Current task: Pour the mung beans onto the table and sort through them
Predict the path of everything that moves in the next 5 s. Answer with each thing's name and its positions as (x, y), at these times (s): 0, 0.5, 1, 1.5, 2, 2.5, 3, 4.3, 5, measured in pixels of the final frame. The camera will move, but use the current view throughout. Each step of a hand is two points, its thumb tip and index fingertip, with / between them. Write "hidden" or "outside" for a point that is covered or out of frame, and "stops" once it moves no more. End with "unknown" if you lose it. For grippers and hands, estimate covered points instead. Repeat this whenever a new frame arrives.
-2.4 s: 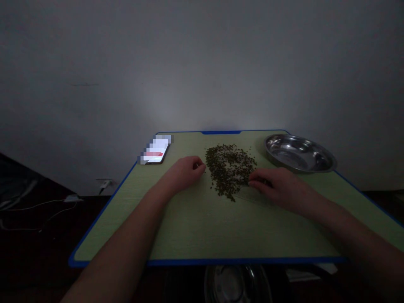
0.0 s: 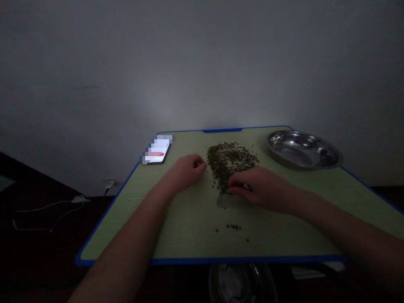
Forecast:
clear plastic protractor: (235, 199) (222, 217) (230, 233) (237, 237) (243, 239) (247, 241) (250, 242) (251, 242) (253, 242)
right hand: (232, 190)/(232, 192) (216, 205)/(218, 208) (220, 219)/(221, 220) (229, 222)/(232, 224) (234, 223)/(236, 226) (237, 225)/(238, 228) (239, 227)/(241, 230) (239, 226)/(243, 232) (241, 227)/(245, 233)

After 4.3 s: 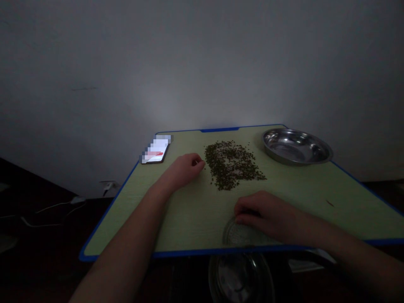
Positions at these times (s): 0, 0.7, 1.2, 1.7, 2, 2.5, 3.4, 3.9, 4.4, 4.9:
clear plastic protractor: (247, 234) (249, 234) (250, 232) (249, 223) (248, 230) (249, 233) (258, 201) (286, 170) (276, 179) (250, 179)
left hand: (203, 163)/(202, 169) (203, 163)/(202, 169) (204, 163)/(201, 169) (203, 163)/(201, 169) (203, 163)/(201, 169) (203, 163)/(201, 169) (194, 158)/(195, 162) (196, 160)/(196, 165) stops
right hand: (236, 219)/(240, 225) (238, 220)/(241, 226) (242, 219)/(245, 225) (242, 213)/(245, 220) (240, 216)/(242, 221) (239, 220)/(243, 226) (255, 191)/(261, 200) (280, 161)/(280, 166) (277, 167)/(274, 172) (248, 168)/(243, 169)

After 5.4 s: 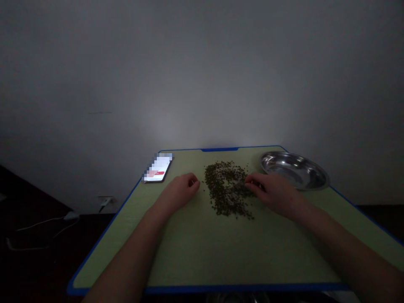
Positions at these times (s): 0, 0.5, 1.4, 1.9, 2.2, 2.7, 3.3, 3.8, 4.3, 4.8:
clear plastic protractor: (251, 192) (250, 196) (241, 208) (241, 207) (240, 208) (240, 213) (241, 212) (251, 212) (241, 212) (238, 213)
right hand: (248, 184)/(246, 187) (247, 187)/(245, 190) (236, 204)/(233, 204) (236, 200)/(235, 201) (236, 203)/(236, 205) (237, 208)/(238, 212) (237, 206)/(238, 209) (251, 207)/(248, 209) (237, 207)/(239, 211) (235, 208)/(236, 211)

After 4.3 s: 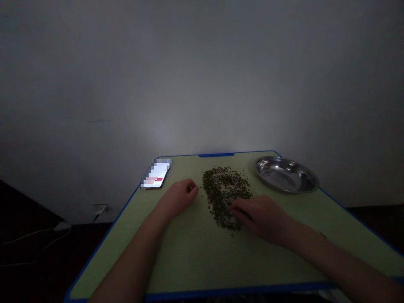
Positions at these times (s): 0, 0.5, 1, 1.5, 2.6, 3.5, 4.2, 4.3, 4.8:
clear plastic protractor: (239, 216) (236, 218) (236, 226) (242, 226) (254, 238) (253, 234) (246, 231) (246, 232) (249, 238)
right hand: (235, 212)/(236, 215) (233, 213)/(234, 216) (233, 218)/(233, 222) (242, 219)/(242, 224) (255, 229)/(251, 232) (255, 225)/(251, 228) (247, 222)/(245, 225) (247, 223)/(244, 225) (251, 231)/(248, 234)

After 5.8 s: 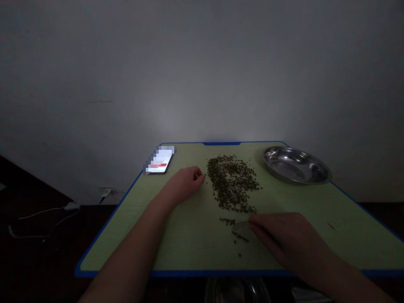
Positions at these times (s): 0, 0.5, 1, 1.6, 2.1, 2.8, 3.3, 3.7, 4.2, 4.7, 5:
clear plastic protractor: (250, 233) (255, 224) (251, 216) (249, 219) (246, 223) (244, 227) (250, 223) (253, 214) (243, 220) (240, 221) (243, 215)
right hand: (255, 226)/(249, 227) (260, 219)/(253, 219) (253, 210)/(249, 211) (251, 213)/(248, 215) (251, 216)/(249, 222) (248, 219)/(245, 223) (254, 215)/(249, 218) (254, 207)/(252, 209) (245, 210)/(243, 214) (242, 213)/(241, 216) (242, 209)/(242, 212)

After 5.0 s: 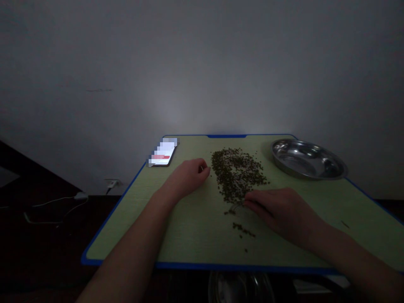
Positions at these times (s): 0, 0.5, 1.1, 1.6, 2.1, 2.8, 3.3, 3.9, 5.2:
clear plastic protractor: (249, 210) (246, 212) (249, 205) (250, 207) (259, 207) (247, 211) (244, 210) (238, 202) (243, 238)
right hand: (248, 203)/(248, 206) (247, 204)/(246, 207) (248, 196)/(246, 198) (251, 199)/(249, 201) (258, 198)/(256, 200) (249, 201)/(249, 206) (246, 199)/(244, 202) (236, 195)/(239, 197) (238, 224)/(240, 227)

